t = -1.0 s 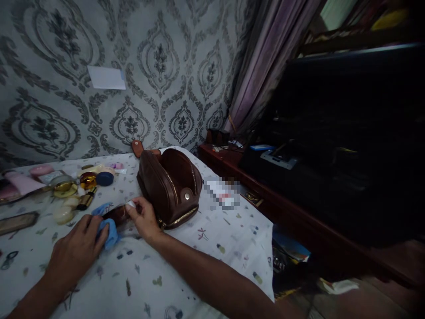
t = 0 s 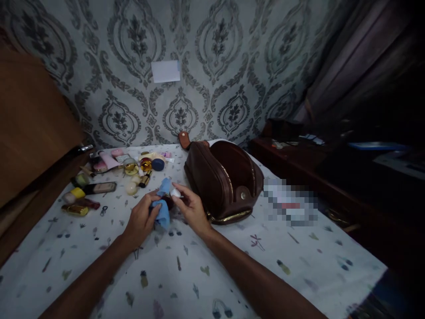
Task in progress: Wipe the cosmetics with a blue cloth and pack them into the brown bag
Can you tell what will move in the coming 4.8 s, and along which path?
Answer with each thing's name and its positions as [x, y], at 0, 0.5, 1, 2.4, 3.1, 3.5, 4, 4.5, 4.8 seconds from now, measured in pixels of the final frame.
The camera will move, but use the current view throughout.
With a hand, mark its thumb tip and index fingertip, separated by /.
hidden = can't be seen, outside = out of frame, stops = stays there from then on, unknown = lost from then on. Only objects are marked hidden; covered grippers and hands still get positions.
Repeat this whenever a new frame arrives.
blue cloth: [163, 208] [160, 209] [157, 208] [154, 210] [164, 200] [158, 214] [160, 209] [151, 215] [159, 204]
dark bottle with white cap: [169, 200] [168, 201] [169, 201] [170, 201] [174, 200] [169, 199] [168, 201] [160, 201] [168, 201]
left hand: [159, 204]/[161, 200] [157, 204]/[158, 200] [153, 199]/[155, 198] [154, 199]/[154, 199] [161, 211]/[172, 197] [153, 206]/[159, 202] [157, 202]/[165, 192] [143, 207]/[151, 198] [159, 212]/[168, 202]
right hand: [172, 197]/[170, 184] [173, 197]/[171, 183] [174, 196]/[171, 189] [173, 193]/[178, 193] [175, 193]/[173, 189] [174, 193]/[175, 189] [164, 196]/[170, 197] [168, 196]/[169, 187] [168, 200]/[170, 196]

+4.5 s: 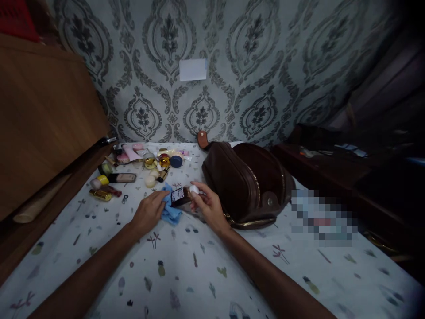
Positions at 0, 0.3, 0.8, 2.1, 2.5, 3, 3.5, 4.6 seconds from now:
blue cloth: [170, 209] [181, 199] [170, 210] [173, 220] [170, 213] [182, 212] [172, 220] [210, 193]
dark bottle with white cap: [181, 196] [189, 197] [183, 196] [188, 202] [189, 202] [194, 199] [187, 226] [247, 217]
left hand: [163, 200]/[171, 193] [180, 207]/[190, 199] [167, 196]/[171, 193] [171, 194]/[166, 209] [165, 191]/[165, 202] [191, 219]/[188, 198] [178, 209]/[182, 199] [211, 175]/[213, 167]
right hand: [190, 192]/[190, 184] [190, 196]/[191, 193] [191, 199]/[190, 191] [183, 213]/[180, 194] [185, 208]/[185, 194] [186, 202]/[189, 194] [176, 230]/[178, 219] [240, 224]/[229, 175]

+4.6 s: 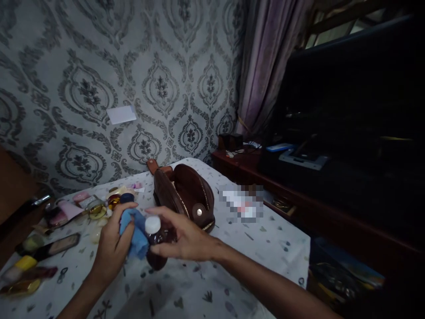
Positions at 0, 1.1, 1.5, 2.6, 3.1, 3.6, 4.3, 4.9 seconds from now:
blue cloth: [135, 232] [166, 231] [167, 231] [167, 233] [168, 192] [168, 195] [167, 199] [175, 184]
dark bottle with white cap: [158, 245] [170, 172] [171, 175] [173, 177] [173, 178] [173, 179] [174, 181] [179, 169]
brown leather bag: [185, 197] [185, 197] [185, 197] [185, 197] [187, 206] [182, 209] [183, 209] [187, 207]
left hand: [132, 216]/[136, 206] [157, 215]/[177, 200] [158, 215]/[176, 200] [159, 217]/[176, 199] [169, 179]/[174, 178] [176, 189]/[174, 183] [175, 189]/[173, 184] [180, 169]/[178, 169]
right hand: [151, 255]/[143, 212] [178, 179]/[174, 168] [177, 178]/[172, 171] [176, 188]/[173, 176] unknown

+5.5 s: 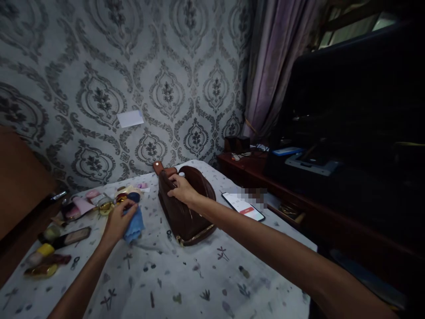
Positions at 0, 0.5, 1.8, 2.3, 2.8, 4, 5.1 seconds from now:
blue cloth: [134, 223] [116, 251] hidden [113, 219] [118, 230] [125, 244] [114, 259]
red jar with gold lid: [122, 198] [122, 198] [123, 199] [121, 199] [127, 209] [134, 235] [129, 235]
left hand: [137, 204]/[136, 207] [116, 235]/[117, 236] [116, 201]/[122, 194] [121, 202]/[121, 195] [124, 208]/[124, 199] [128, 221]/[131, 226] [118, 237]/[122, 232]
right hand: [165, 194]/[165, 184] [147, 234]/[133, 233] [141, 247]/[132, 248] [141, 247]/[133, 247] [141, 246]/[133, 247] [138, 245]/[135, 231] [144, 225]/[141, 217]

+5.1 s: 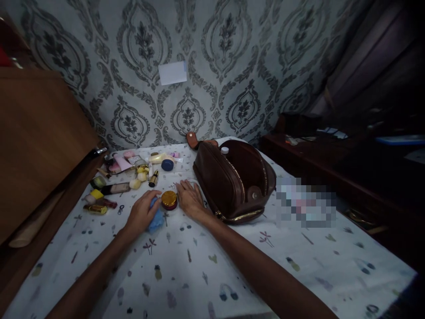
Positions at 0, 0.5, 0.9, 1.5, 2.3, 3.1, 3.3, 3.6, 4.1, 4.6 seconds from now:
blue cloth: [156, 217] [157, 215] [157, 213] [167, 216] [174, 220] [175, 218] [172, 220] [175, 224] [168, 222] [170, 220]
red jar with gold lid: [169, 200] [170, 200] [172, 200] [180, 214] [184, 218] [184, 214] [183, 216] [183, 220] [178, 222] [183, 217]
left hand: [160, 199]/[162, 195] [159, 197]/[160, 193] [161, 209]/[159, 196] [161, 205]/[167, 198] [180, 214]/[177, 206] [181, 209]/[177, 206] [177, 211]/[176, 206] [179, 213]/[180, 210] [173, 203]/[175, 210] [171, 203]/[172, 204]
right hand: [179, 193]/[175, 185] [180, 200]/[172, 188] [170, 209]/[170, 194] [176, 222]/[177, 207] [176, 227]/[176, 198] [176, 225]/[178, 194] [174, 227]/[175, 206] [176, 228]/[178, 216] [174, 232]/[172, 212] [179, 226]/[175, 205]

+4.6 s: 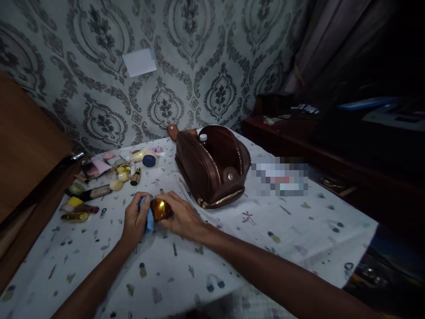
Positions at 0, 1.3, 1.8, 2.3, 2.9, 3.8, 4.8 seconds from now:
blue cloth: [149, 215] [151, 204] [158, 199] [159, 209] [158, 198] [178, 160] [197, 185]
red jar with gold lid: [161, 209] [164, 201] [168, 198] [172, 196] [172, 191] [180, 179] [207, 155]
left hand: [148, 197]/[151, 199] [151, 200]/[152, 192] [155, 186]/[162, 188] [156, 188]/[158, 190] [152, 183]/[156, 186] [176, 156]/[176, 154] [195, 168]/[202, 156]
right hand: [160, 220]/[153, 199] [155, 215]/[165, 198] unknown

